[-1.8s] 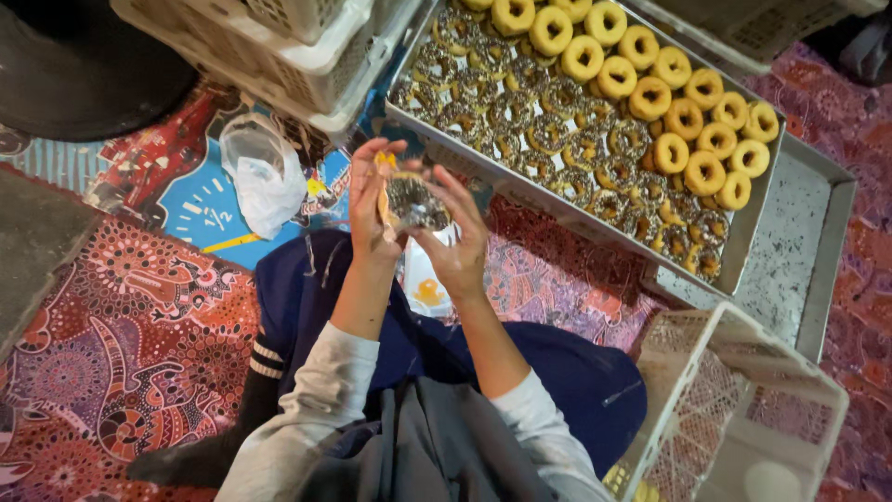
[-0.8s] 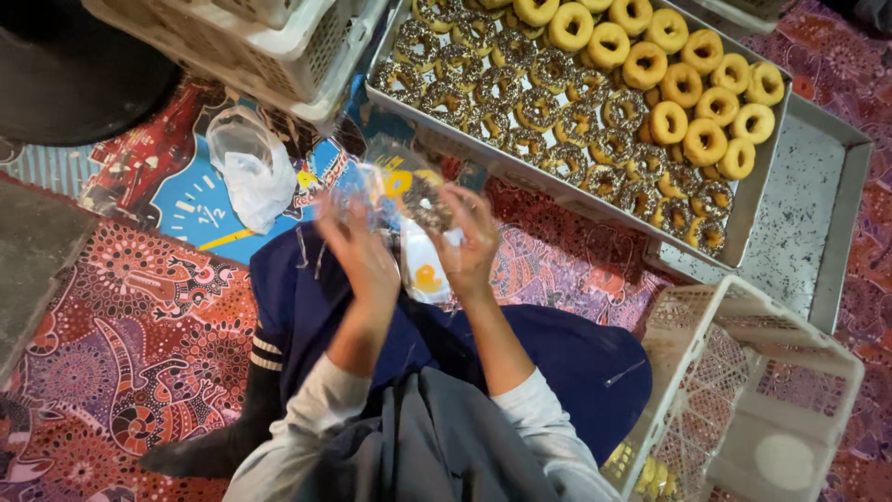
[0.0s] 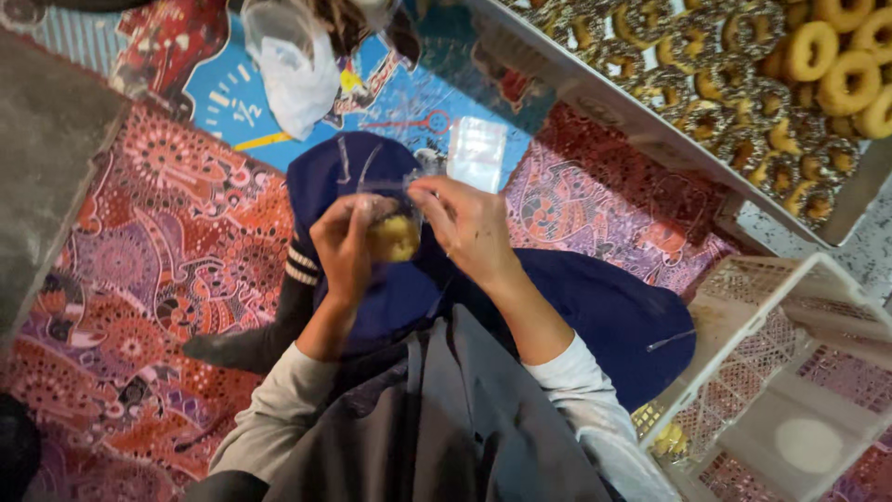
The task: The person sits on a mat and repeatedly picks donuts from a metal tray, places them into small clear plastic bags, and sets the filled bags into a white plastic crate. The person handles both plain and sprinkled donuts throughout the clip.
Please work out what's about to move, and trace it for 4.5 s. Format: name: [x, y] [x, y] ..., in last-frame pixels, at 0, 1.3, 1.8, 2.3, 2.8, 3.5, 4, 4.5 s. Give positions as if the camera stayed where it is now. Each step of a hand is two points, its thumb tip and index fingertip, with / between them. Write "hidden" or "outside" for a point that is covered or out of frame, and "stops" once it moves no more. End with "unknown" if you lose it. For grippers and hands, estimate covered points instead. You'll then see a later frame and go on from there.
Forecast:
chocolate sprinkled donut: [393, 234] [384, 197] [496, 199] hidden hidden [528, 212] stops
chocolate sprinkled donut: hidden hidden hidden hidden hidden [710, 112] [701, 108] [573, 120]
small clear plastic bag: [392, 220] [386, 194] [495, 199] hidden hidden [528, 212] stops
small clear plastic bag: hidden hidden hidden [486, 189] [563, 127] [563, 83] [537, 79] [565, 85]
left hand: [366, 201]/[378, 202] [353, 200]/[360, 206] [480, 195]/[475, 188] [499, 185]/[506, 179] [554, 168]/[562, 158] [550, 84]/[543, 76] [500, 57]/[529, 60] [508, 88]/[572, 75]
right hand: [419, 191]/[420, 182] [422, 185]/[413, 188] [513, 188]/[506, 188] [507, 176]/[506, 172] [557, 169]/[566, 142] [688, 97]/[679, 105] [717, 126]/[734, 94] [557, 153]/[602, 114]

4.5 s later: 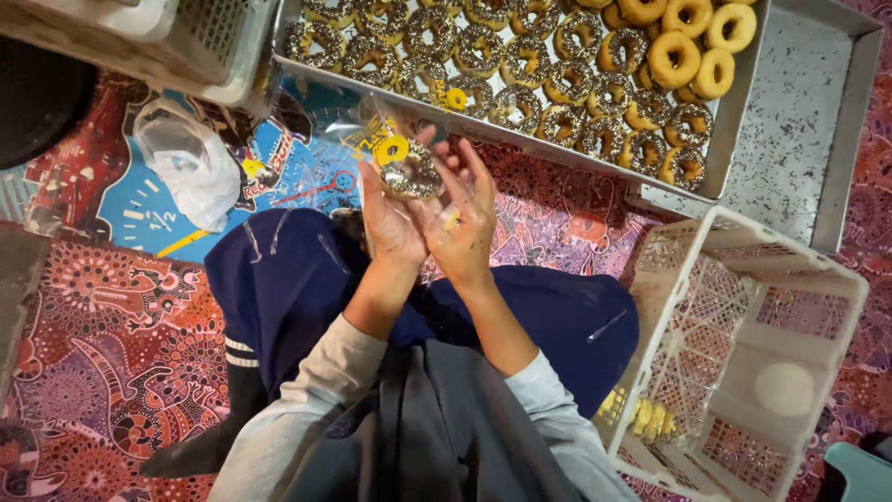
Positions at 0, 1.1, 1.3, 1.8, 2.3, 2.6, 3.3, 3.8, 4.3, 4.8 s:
chocolate sprinkled donut: [411, 176] hidden hidden [320, 326] [306, 296] [389, 284] [456, 252] stops
small clear plastic bag: [392, 149] [286, 319] [300, 305] [316, 317] [305, 291] [387, 284] [456, 252] stops
small clear plastic bag: hidden hidden hidden hidden hidden hidden [427, 198] [418, 245] [435, 250] [449, 187]
left hand: [350, 163]/[406, 136] [259, 317]/[267, 304] [270, 314]/[277, 305] [233, 319]/[253, 303] [263, 314]/[267, 326] [356, 291]/[351, 290] [396, 201]/[402, 194] [410, 240]/[415, 231] [416, 233]/[413, 226] [438, 193]/[425, 170]
right hand: [412, 206]/[434, 164] [270, 334]/[248, 320] [292, 292]/[274, 270] [309, 322]/[297, 306] [329, 295]/[331, 297] [393, 267]/[397, 255] [463, 195]/[479, 161] [442, 246]/[438, 203] [455, 255]/[455, 233] [457, 235]/[455, 211]

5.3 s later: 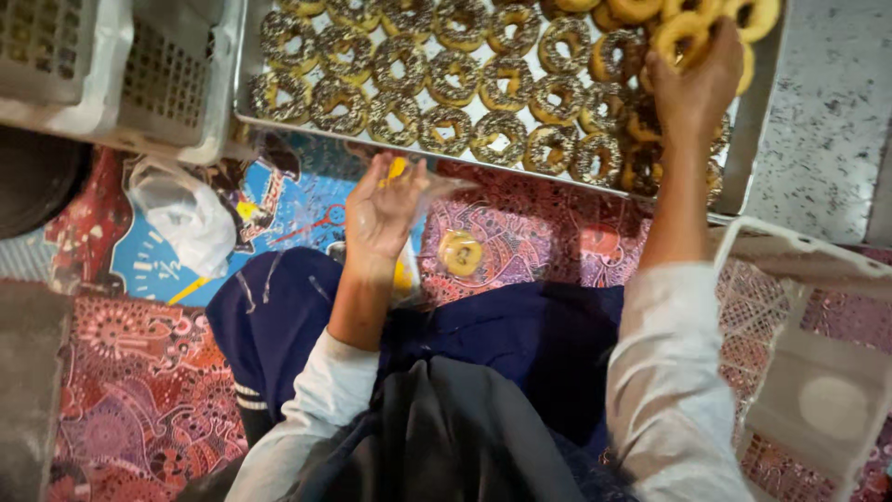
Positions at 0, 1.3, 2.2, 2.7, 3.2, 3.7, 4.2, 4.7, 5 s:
chocolate sprinkled donut: hidden hidden hidden hidden hidden [469, 263] [510, 325] [761, 492] [711, 452]
chocolate sprinkled donut: [460, 254] [460, 254] [460, 254] [460, 254] [460, 254] [465, 263] [517, 327] [779, 499] [726, 456]
chocolate sprinkled donut: [686, 70] [308, 342] [310, 348] [288, 334] [408, 308] [472, 254] [520, 316] [795, 500] [738, 457]
small clear plastic bag: hidden hidden hidden hidden hidden [452, 278] [524, 352] outside [708, 463]
small clear plastic bag: [460, 254] [460, 254] [460, 254] [460, 254] [460, 254] [461, 268] [523, 341] outside [722, 467]
small clear plastic bag: [404, 179] [213, 444] [210, 428] [217, 401] [366, 347] [448, 275] [536, 351] outside [733, 469]
left hand: [376, 161]/[382, 159] [262, 366]/[274, 354] [237, 396]/[219, 381] [244, 375]/[256, 379] [372, 331]/[359, 322] [443, 267]/[442, 253] [471, 294]/[482, 285] [365, 251]/[353, 234] [367, 261]/[360, 245]
right hand: [645, 67]/[719, 19] [301, 366]/[298, 346] [305, 370]/[298, 345] [300, 347]/[304, 350] [399, 308]/[407, 295] [467, 253]/[498, 241] [540, 336]/[539, 304] [751, 475]/[822, 494] [689, 452]/[752, 449]

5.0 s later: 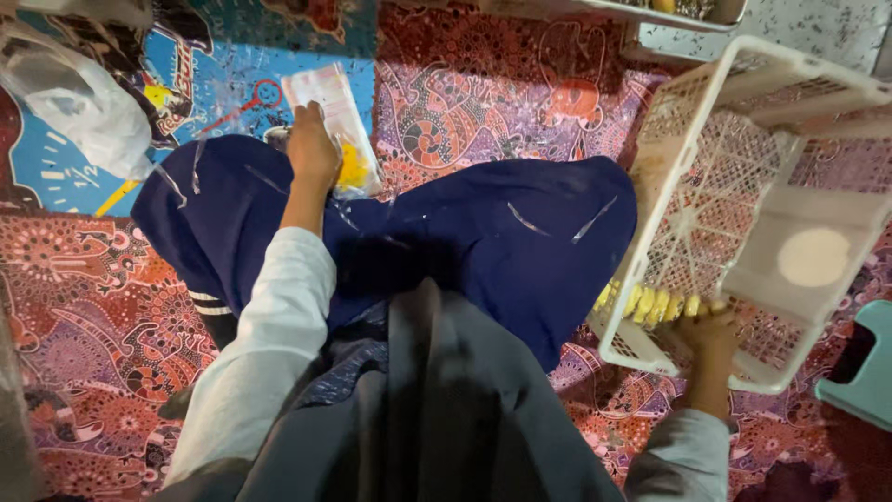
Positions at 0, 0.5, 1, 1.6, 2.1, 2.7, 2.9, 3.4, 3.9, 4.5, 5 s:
chocolate sprinkled donut: [718, 308] [724, 326] stops
chocolate sprinkled donut: hidden hidden hidden outside outside [310, 63] [264, 122] [168, 309] [154, 308] [228, 277] [271, 203]
small clear plastic bag: [693, 307] [697, 329] [697, 329] hidden hidden hidden hidden hidden hidden hidden hidden
small clear plastic bag: [707, 308] [712, 333] [712, 333] hidden hidden hidden hidden hidden hidden hidden hidden
small clear plastic bag: [718, 308] [726, 335] [726, 335] hidden hidden hidden hidden hidden hidden hidden hidden
small clear plastic bag: [334, 135] [349, 124] [351, 135] [356, 41] [334, 8] [319, 60] [276, 115] [179, 291] [160, 283] [219, 261] [273, 202]
left hand: [328, 131]/[316, 111] [365, 132]/[372, 120] [345, 98]/[326, 71] [327, 27]/[324, 23] [276, 10]/outside [288, 78]/[334, 27] [354, 212]/[304, 146] [191, 259]/[199, 253] [163, 269]/[166, 252] [194, 256]/[210, 247] [271, 220]/[264, 224]
right hand: [674, 303]/[735, 294] [505, 143]/[542, 103] [379, 133]/[372, 101] outside outside [351, 114]/[361, 35] [329, 154]/[322, 81] [204, 277]/[212, 273] [271, 189]/[260, 172] [250, 219]/[249, 218] [327, 193]/[331, 178]

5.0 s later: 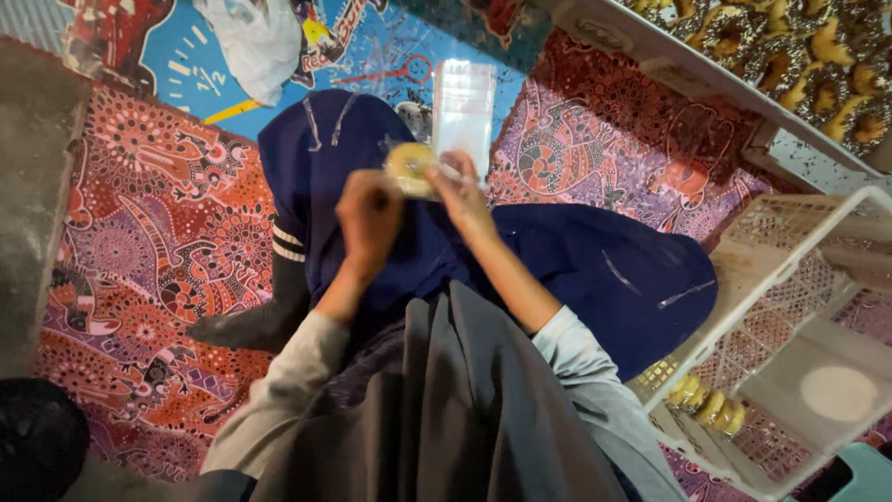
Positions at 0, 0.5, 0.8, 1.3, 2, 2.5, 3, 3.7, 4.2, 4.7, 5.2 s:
chocolate sprinkled donut: [411, 167] [522, 172] stops
chocolate sprinkled donut: hidden hidden hidden hidden hidden hidden hidden hidden hidden outside [477, 57]
small clear plastic bag: [411, 167] [520, 172] stops
small clear plastic bag: hidden [465, 123] [477, 129] [529, 132] [498, 136] [524, 129] [523, 134] [506, 145] [484, 88] [417, 15] [449, 29]
left hand: [397, 183]/[391, 185] [472, 133]/[474, 128] [477, 109]/[469, 67] [514, 104]/[512, 103] [498, 96]/[493, 99] [516, 106]/[497, 112] [503, 109]/[505, 102] [514, 106]/[506, 104] [483, 48]/[468, 16] outside [365, 15]/outside
right hand: [441, 175]/[447, 163] [529, 124]/[554, 110] [500, 108]/[501, 96] [536, 118]/[560, 72] [563, 102]/[586, 68] [558, 112]/[572, 71] [550, 122]/[558, 97] [575, 130]/[596, 93] [507, 134]/[502, 107] outside [468, 95]/[500, 34]

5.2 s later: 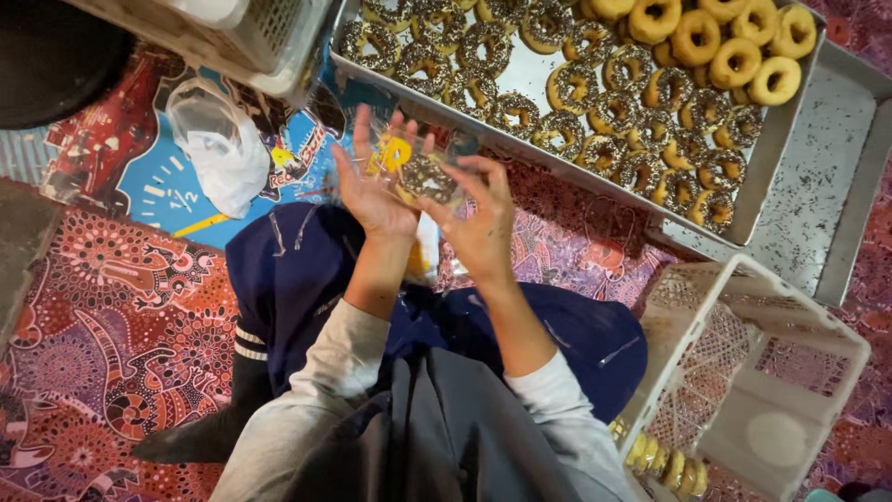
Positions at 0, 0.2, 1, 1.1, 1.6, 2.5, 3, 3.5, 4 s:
chocolate sprinkled donut: [426, 179] [434, 183] [259, 361] [260, 356] [303, 323] [387, 268] [479, 253] stops
small clear plastic bag: [404, 159] [418, 162] [259, 339] [254, 345] [301, 322] [385, 266] [479, 253] stops
small clear plastic bag: hidden hidden hidden hidden hidden hidden [426, 228] [423, 235] [415, 203]
left hand: [339, 149]/[373, 122] [398, 168]/[416, 142] [303, 287]/[313, 277] [308, 287]/[315, 278] [307, 291]/[301, 276] [381, 282]/[374, 285] [431, 235]/[432, 231] [408, 204]/[401, 186] [410, 201]/[396, 183]
right hand: [422, 204]/[442, 162] [423, 180]/[448, 139] [318, 305]/[316, 297] [320, 302]/[303, 288] [361, 302]/[351, 268] [417, 258]/[423, 248] [478, 228]/[501, 210] [457, 224]/[477, 197] [432, 240]/[430, 220]

